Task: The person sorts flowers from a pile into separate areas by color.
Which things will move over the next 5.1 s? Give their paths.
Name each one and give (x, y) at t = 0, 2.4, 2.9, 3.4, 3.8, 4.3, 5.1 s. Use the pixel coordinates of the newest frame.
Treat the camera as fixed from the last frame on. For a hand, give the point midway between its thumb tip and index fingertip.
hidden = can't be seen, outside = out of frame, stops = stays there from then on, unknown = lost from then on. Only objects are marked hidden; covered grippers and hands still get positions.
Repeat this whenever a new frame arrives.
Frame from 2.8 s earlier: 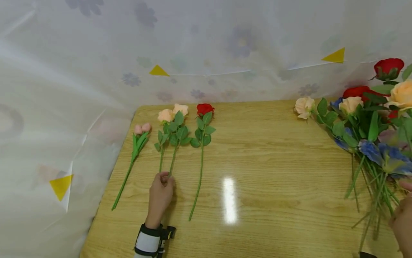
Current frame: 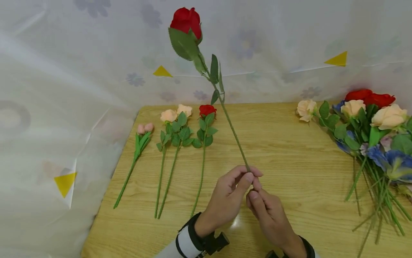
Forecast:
red rosebud with dark stem: (220, 99) (209, 130) (218, 134) (220, 135) (216, 134) (209, 132) (211, 134)
open red rose: (205, 140) (205, 140) (205, 140) (205, 140) (205, 140) (196, 141) (195, 140)
blue iris: (391, 173) (391, 173) (399, 163) (395, 154) (392, 150) (379, 150) (363, 149)
left hand: (258, 176) (207, 171) (209, 171) (209, 173) (208, 172) (203, 172) (198, 176)

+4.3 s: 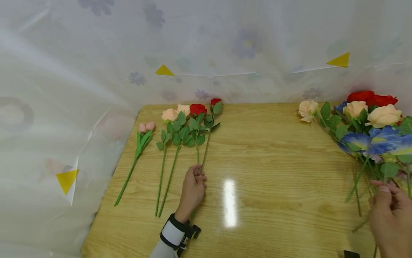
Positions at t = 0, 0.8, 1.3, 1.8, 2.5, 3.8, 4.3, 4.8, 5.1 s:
blue iris: (380, 150) (364, 149) (319, 144) (297, 146) (293, 146) (243, 139) (246, 142) (242, 141) (243, 140)
large peach rose: (393, 129) (393, 129) (393, 129) (393, 129) (393, 129) hidden hidden (405, 108) (383, 111)
left hand: (203, 171) (198, 175) (204, 176) (263, 199) (277, 212) (244, 187) (244, 185) (242, 180) (242, 178)
right hand: (382, 184) (363, 181) (317, 175) (280, 181) (279, 181) unknown

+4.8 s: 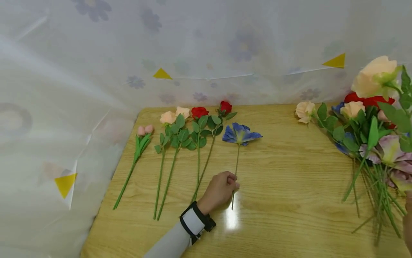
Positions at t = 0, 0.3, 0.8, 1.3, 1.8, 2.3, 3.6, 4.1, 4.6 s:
large peach rose: (399, 108) (376, 111) (348, 104) (286, 103) (232, 117) (215, 119) (168, 131) (173, 137) (173, 138)
left hand: (240, 182) (240, 180) (254, 177) (275, 178) (273, 177) (260, 177) (169, 166) (169, 168) (173, 173)
right hand: (405, 190) (397, 190) (354, 184) (306, 182) (270, 193) (261, 193) unknown

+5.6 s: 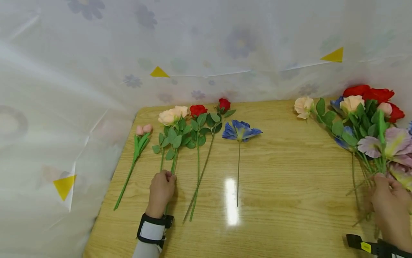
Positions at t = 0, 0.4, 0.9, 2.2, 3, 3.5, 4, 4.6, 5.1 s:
pink tulip: (382, 133) (399, 161) (337, 102) (190, 115) (130, 128) (127, 142) (138, 151) stops
pink-purple iris: (391, 151) (391, 151) (391, 151) (391, 151) (391, 151) (391, 151) (391, 151) (391, 151) (394, 143)
left hand: (176, 176) (176, 176) (197, 167) (217, 168) (143, 170) (134, 175) (134, 183) (138, 186) (139, 186)
right hand: (377, 175) (394, 182) (332, 186) (270, 192) unknown

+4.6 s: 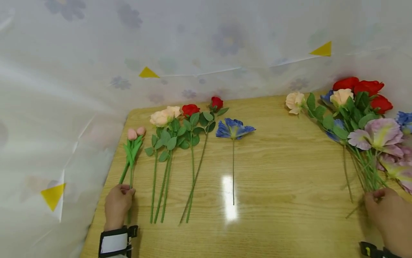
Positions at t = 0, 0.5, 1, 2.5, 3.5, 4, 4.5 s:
pink-purple iris: (377, 144) (384, 135) (407, 113) (245, 131) (252, 127) (259, 148) (266, 154)
left hand: (132, 190) (132, 190) (129, 179) (271, 168) (254, 170) (258, 179) (268, 188)
right hand: (377, 196) (408, 187) (411, 191) (266, 193) (334, 167) (342, 167) (385, 163)

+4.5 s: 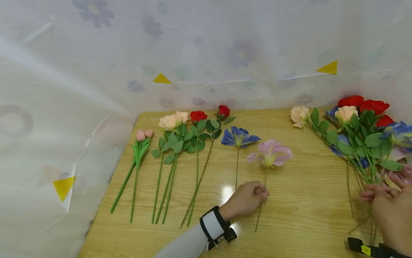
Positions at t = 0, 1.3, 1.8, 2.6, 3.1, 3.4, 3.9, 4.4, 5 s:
blue iris: (399, 140) (289, 118) (249, 135) (236, 120) (233, 131) (229, 135) (231, 145) (233, 147) (231, 149)
large red rose: (364, 135) (364, 135) (364, 135) (364, 135) (364, 135) (366, 135) (366, 135) (368, 137) (407, 145)
left hand: (270, 196) (285, 181) (282, 185) (252, 168) (243, 169) (240, 173) (238, 182) (237, 180) (235, 180)
right hand: (388, 179) (312, 192) (281, 203) (324, 184) (383, 190) (390, 193) (391, 192) (385, 182) (387, 179)

